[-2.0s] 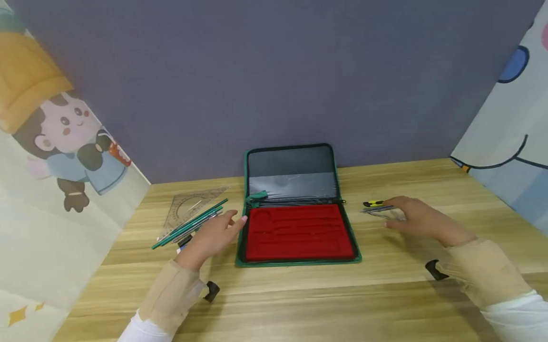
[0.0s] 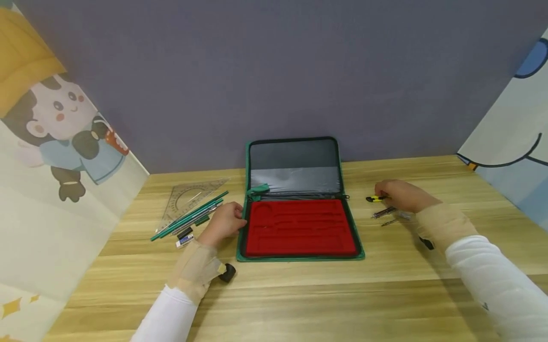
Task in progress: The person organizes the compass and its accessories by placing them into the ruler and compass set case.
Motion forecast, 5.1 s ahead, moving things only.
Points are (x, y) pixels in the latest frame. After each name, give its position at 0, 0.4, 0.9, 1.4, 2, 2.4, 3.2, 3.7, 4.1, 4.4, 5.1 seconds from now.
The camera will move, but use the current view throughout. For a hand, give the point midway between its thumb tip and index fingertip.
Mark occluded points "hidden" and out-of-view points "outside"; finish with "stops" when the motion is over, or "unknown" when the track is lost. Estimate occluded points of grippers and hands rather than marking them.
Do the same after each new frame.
yellow and black utility knife: (377, 199) (374, 197) (372, 197) (369, 191) (354, 192) (336, 197) (307, 202) (297, 204) stops
metal drawing compass: (385, 212) (386, 211) (399, 210) stops
short thin metal compass rod: (389, 222) (404, 234) (410, 235) stops
right hand: (386, 202) (385, 201) (384, 202) (377, 195) (358, 194) (340, 199) (313, 204) (303, 206) stops

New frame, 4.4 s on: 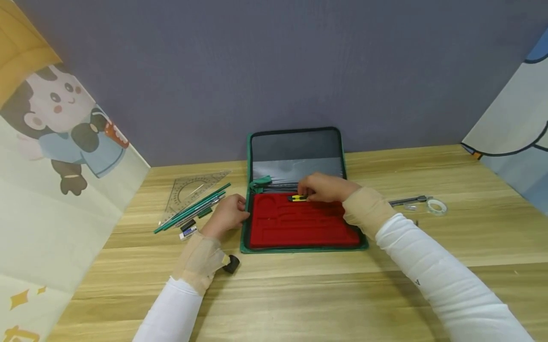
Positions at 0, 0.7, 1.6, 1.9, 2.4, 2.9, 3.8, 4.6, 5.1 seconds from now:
right hand: (306, 199) (307, 199) (308, 200) (308, 200) (309, 200) (318, 194) (361, 196) (401, 202) (418, 205)

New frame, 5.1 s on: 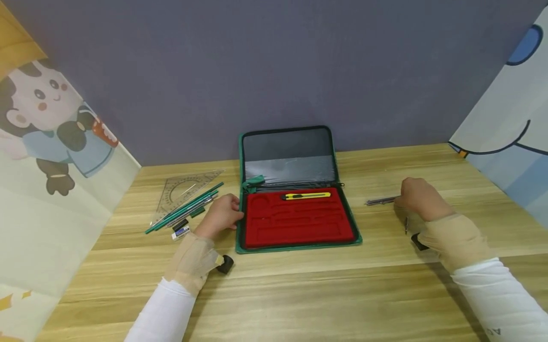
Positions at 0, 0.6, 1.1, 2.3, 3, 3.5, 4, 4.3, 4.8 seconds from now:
right hand: (408, 202) (403, 204) (404, 203) (359, 196) (319, 198) (299, 201) (286, 202) (283, 202) (277, 200)

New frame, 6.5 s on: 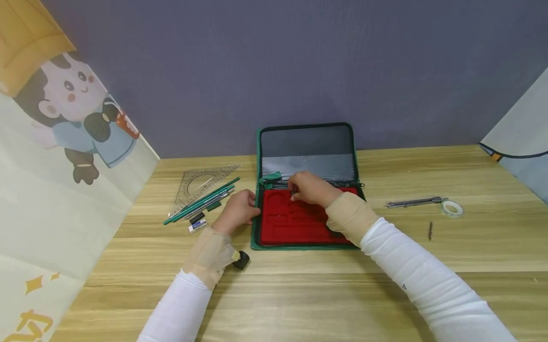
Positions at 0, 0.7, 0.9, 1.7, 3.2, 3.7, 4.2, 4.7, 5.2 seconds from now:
right hand: (293, 198) (293, 198) (293, 198) (306, 198) (364, 204) (387, 204) (407, 204) stops

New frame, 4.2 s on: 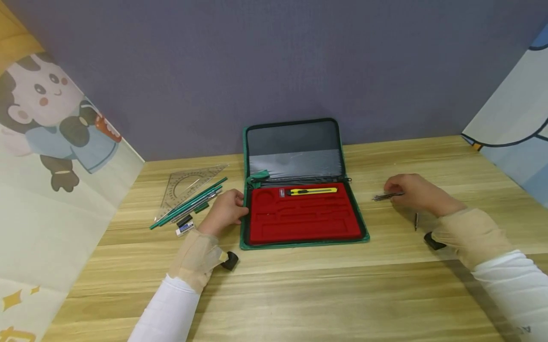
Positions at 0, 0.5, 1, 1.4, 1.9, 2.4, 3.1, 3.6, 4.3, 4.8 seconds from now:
metal drawing compass: (390, 196) (391, 195) (386, 196) (378, 194) (372, 192) (356, 191) (318, 196) (298, 196) stops
right hand: (393, 197) (396, 198) (396, 199) (391, 198) (384, 197) (365, 195) (330, 198) (311, 198) (308, 201) (305, 202)

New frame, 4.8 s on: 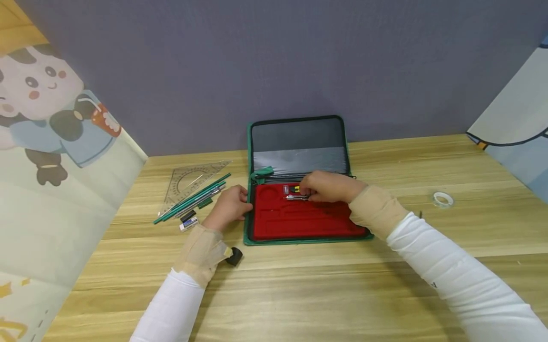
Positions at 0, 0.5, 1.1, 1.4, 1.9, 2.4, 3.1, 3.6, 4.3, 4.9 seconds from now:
metal drawing compass: (301, 198) (302, 198) (302, 199) (302, 199) (302, 200) (305, 199) (314, 198) stops
short thin metal compass rod: (420, 215) (420, 215) (420, 215) (420, 215) (420, 215) (420, 215) (420, 215) (420, 215) (420, 215) (433, 225)
right hand: (310, 200) (309, 200) (309, 201) (310, 201) (310, 200) (318, 197) (337, 198) (374, 205) (418, 219) (434, 222)

